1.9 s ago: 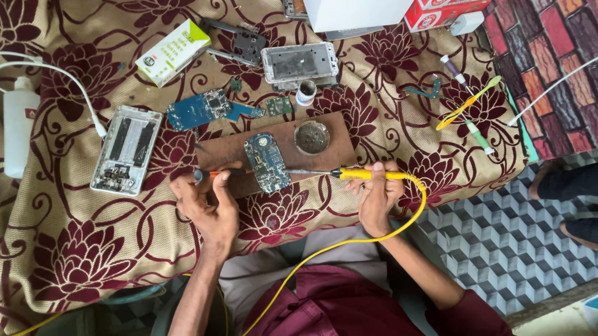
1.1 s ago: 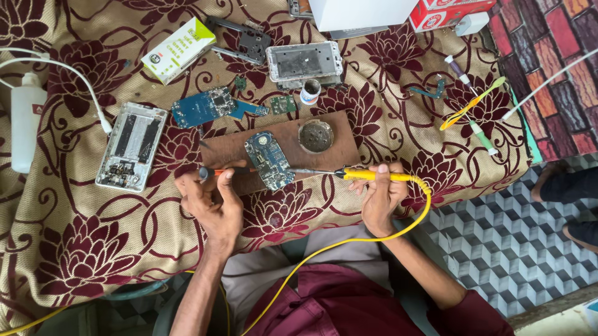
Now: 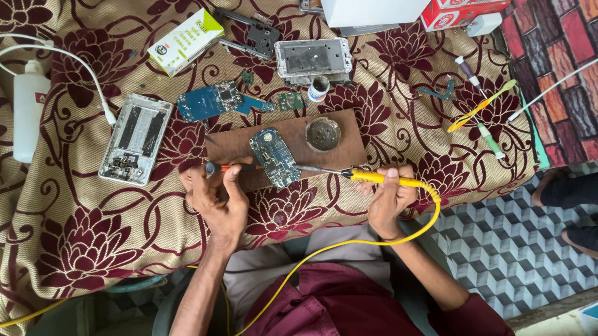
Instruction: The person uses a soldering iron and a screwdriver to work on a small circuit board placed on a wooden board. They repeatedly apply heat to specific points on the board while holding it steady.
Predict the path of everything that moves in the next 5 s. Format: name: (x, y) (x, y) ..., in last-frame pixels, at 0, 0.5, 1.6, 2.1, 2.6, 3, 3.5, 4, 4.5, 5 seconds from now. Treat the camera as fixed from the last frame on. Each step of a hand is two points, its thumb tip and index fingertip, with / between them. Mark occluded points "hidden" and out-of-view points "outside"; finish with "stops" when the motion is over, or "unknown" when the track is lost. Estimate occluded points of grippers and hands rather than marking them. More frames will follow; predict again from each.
yellow soldering iron: (366, 175) (354, 183) (351, 163) (360, 157) (359, 157) (353, 146) (349, 148) (372, 158) (347, 162) (353, 166)
right hand: (393, 171)/(383, 172) (378, 177)/(377, 182) (373, 148)/(374, 167) (384, 140)/(379, 158) (383, 141)/(378, 158) (375, 123)/(372, 140) (376, 129)/(375, 146) (397, 143)/(381, 149) (378, 166)/(364, 159) (379, 174)/(368, 166)

